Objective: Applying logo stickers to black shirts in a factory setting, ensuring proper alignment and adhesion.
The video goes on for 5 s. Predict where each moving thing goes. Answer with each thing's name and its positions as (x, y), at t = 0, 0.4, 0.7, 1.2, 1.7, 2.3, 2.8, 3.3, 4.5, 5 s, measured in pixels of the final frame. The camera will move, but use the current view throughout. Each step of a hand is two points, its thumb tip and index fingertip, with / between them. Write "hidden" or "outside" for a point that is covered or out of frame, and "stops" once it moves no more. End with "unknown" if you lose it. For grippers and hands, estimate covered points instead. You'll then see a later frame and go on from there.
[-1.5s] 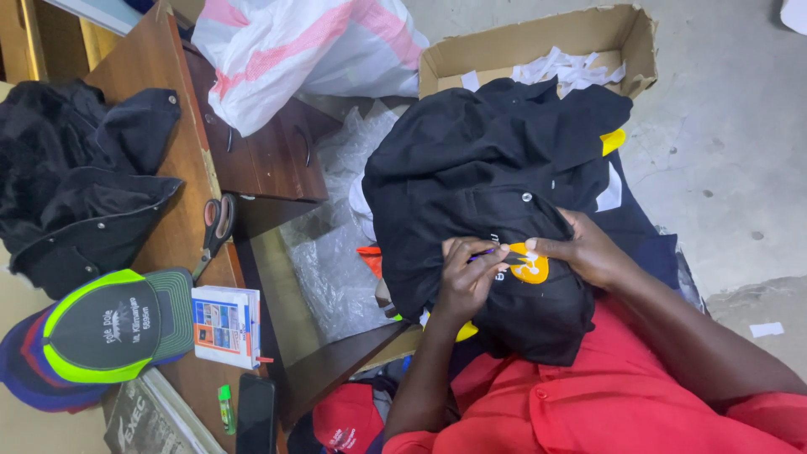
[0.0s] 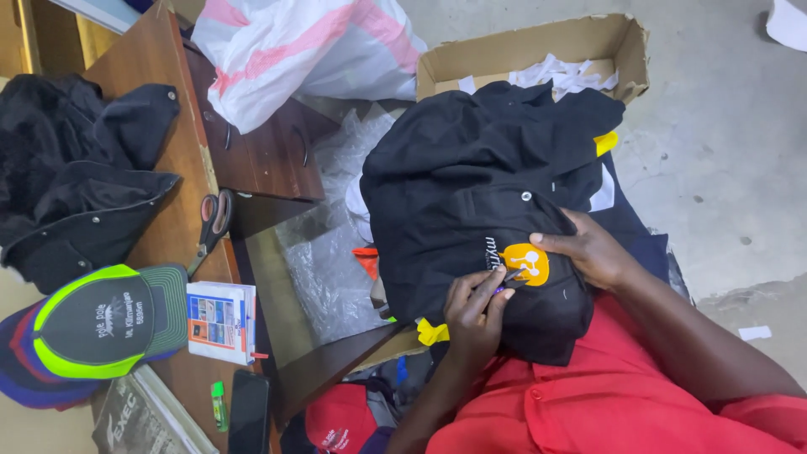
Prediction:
black polo shirt with orange logo: (485, 214) (485, 216) (483, 215) (481, 214) (484, 219) (465, 224) (469, 213) (475, 221) (453, 215) (466, 210)
purple thread snips: (508, 281) (509, 283) (519, 280) (514, 280) (515, 277) (326, 315) (210, 339) stops
left hand: (511, 289)/(503, 268) (516, 290)/(508, 268) (522, 288)/(519, 273) (514, 290)/(505, 274) (519, 286)/(515, 276) (222, 336)/(213, 320) (544, 330)/(556, 288) (431, 234)/(426, 207) (504, 285)/(514, 260) (447, 261)/(440, 252)
right hand: (526, 239)/(517, 218) (527, 238)/(519, 220) (529, 238)/(521, 221) (525, 239)/(518, 225) (530, 242)/(524, 222) (522, 271)/(504, 226) (547, 237)/(524, 219) (531, 226)/(527, 216) (492, 205)/(509, 226) (486, 165)/(485, 178)

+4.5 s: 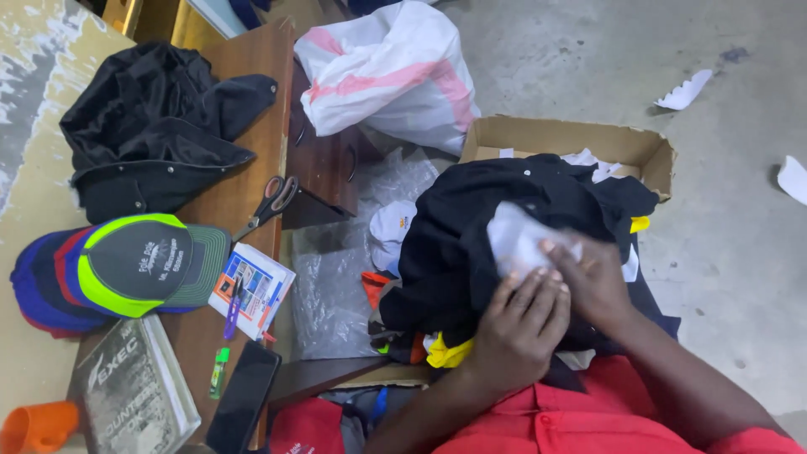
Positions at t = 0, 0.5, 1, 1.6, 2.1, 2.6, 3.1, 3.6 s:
large black-handled scissors: (266, 208) (266, 208) (266, 208) (267, 206) (335, 210) (508, 331) (498, 338) (494, 347)
left hand: (550, 312)/(561, 295) (488, 288)/(477, 282) (551, 311)/(541, 278) (317, 207)/(277, 193) (351, 246)/(347, 224) (479, 351)/(503, 331) (507, 371)/(492, 378) (514, 368)/(505, 375)
right hand: (544, 248)/(552, 271) (534, 219)/(528, 231) unknown

